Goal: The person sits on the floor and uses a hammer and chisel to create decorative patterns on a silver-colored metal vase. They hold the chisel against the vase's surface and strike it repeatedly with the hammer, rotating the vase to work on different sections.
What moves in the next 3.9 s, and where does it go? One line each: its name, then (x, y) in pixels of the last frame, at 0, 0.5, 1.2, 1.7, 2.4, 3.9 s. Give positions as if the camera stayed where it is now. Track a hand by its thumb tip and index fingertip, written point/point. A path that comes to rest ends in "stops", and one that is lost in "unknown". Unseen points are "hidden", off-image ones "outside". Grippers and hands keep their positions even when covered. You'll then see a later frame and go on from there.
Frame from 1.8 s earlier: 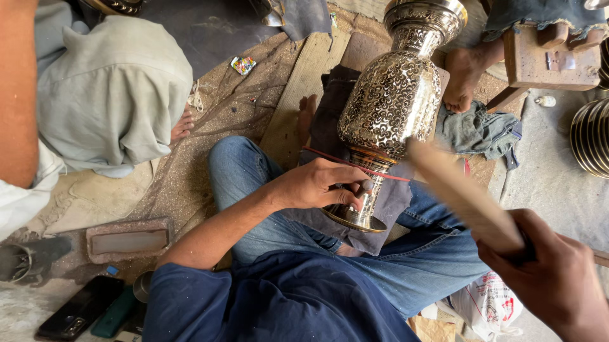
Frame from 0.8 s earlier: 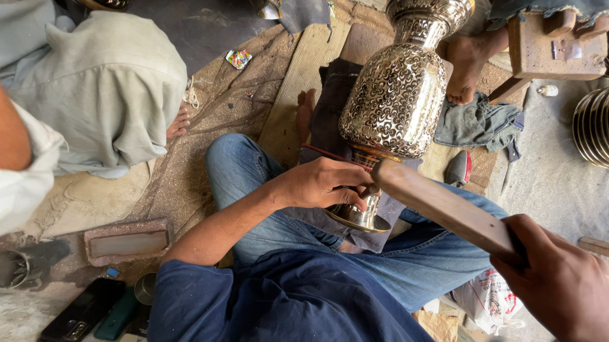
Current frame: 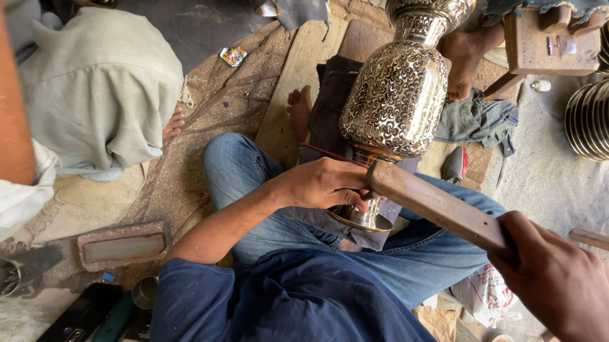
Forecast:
wooden mallet stick: (445, 209) (475, 219) (494, 190) (455, 183) (463, 191) (452, 218)
small metal chisel: (366, 194) (373, 193) (356, 186) (361, 184) (359, 186) (354, 191)
left hand: (363, 211)/(379, 191) (363, 213)/(380, 190) (356, 203)/(365, 192) (357, 205)/(367, 187) (356, 205)/(368, 189) (350, 206)/(362, 197)
right hand: (489, 256)/(505, 240) (491, 246)/(508, 230) (501, 234)/(527, 212) (477, 231)/(499, 205) (497, 236)/(512, 217) (513, 251)/(523, 228)

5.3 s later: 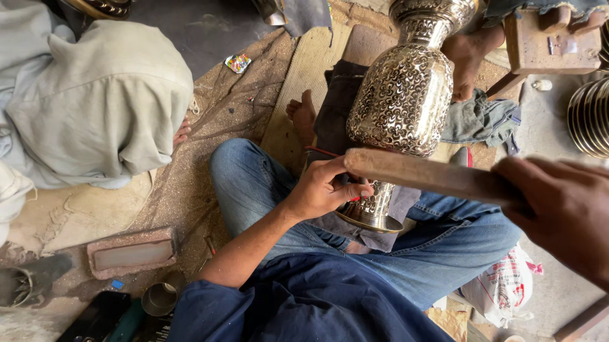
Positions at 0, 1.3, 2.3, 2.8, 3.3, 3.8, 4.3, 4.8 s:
wooden mallet stick: (440, 179) (413, 172) (446, 138) (444, 145) (428, 169) (419, 183) (422, 189) (420, 178)
small metal chisel: (354, 181) (352, 178) (353, 171) (337, 169) (348, 196) (345, 198) (342, 201) (351, 194)
left hand: (370, 193)/(371, 173) (366, 195)/(372, 176) (362, 188)/(362, 178) (356, 183)/(350, 176) (367, 201)/(362, 193) (362, 201)/(354, 190) (365, 203)/(358, 186) (368, 201)/(362, 183)
right hand: (494, 207)/(496, 178) (463, 197)/(470, 181) (464, 198)/(477, 177) (481, 191)/(493, 171) (485, 184)/(489, 154) (485, 202)/(487, 179) (494, 207)/(487, 181) (484, 198)/(491, 181)

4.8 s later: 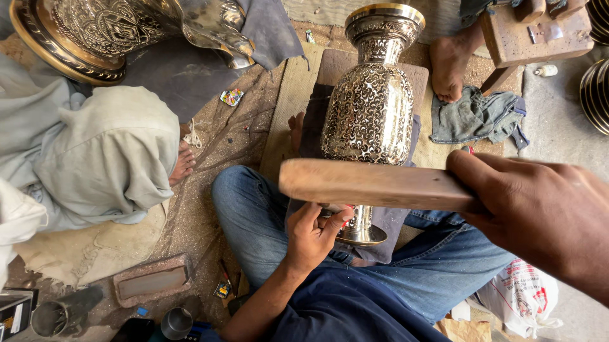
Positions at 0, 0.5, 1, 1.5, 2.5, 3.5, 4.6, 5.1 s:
wooden mallet stick: (395, 187) (406, 194) (414, 188) (387, 180) (399, 177) (401, 171) (416, 182) (414, 143)
small metal chisel: (332, 209) (328, 211) (328, 202) (330, 200) (335, 195) (338, 188) (338, 192) (342, 184)
left hand: (348, 214)/(342, 197) (348, 214)/(342, 194) (344, 208)/(336, 194) (346, 207)/(341, 196) (351, 202)/(343, 189) (352, 203)/(347, 183) (352, 202)/(349, 187) (353, 200)/(348, 181)
right hand: (456, 201)/(463, 182) (467, 204)/(464, 170) (472, 193)/(474, 178) (459, 191)/(434, 166) (447, 198)/(451, 177) (454, 200)/(461, 179) (467, 192)/(465, 171) (446, 191)/(457, 172)

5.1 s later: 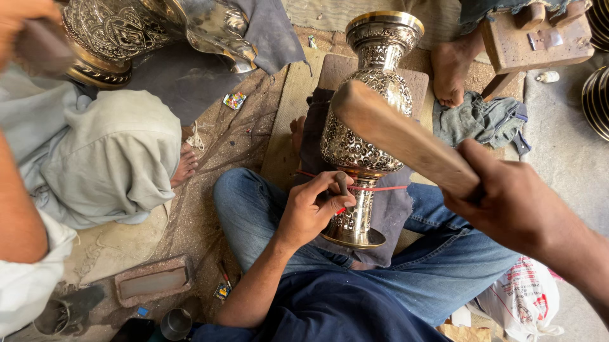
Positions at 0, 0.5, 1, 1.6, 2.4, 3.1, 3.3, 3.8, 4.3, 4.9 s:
wooden mallet stick: (414, 144) (435, 160) (428, 188) (405, 181) (414, 188) (461, 161) (425, 180) (458, 172) (436, 204) (438, 208)
small metal chisel: (343, 185) (351, 185) (345, 191) (346, 190) (348, 189) (354, 187) (351, 187) (362, 186) (357, 190) (358, 189)
left hand: (353, 201)/(348, 183) (357, 200)/(355, 180) (355, 203)/(350, 191) (351, 204)/(352, 185) (351, 205)/(354, 184) (357, 202)/(359, 183) (358, 199)/(358, 180) (368, 203)/(367, 178) (363, 201)/(363, 177) (358, 202)/(361, 178)
right hand: (447, 193)/(458, 173) (471, 184)/(482, 154) (438, 204)/(446, 187) (436, 210)/(449, 192) (452, 215)/(462, 205) (449, 210)/(458, 195) (451, 217)/(464, 193) (457, 216)/(471, 185) (458, 231)/(457, 198) (463, 239)/(461, 201)

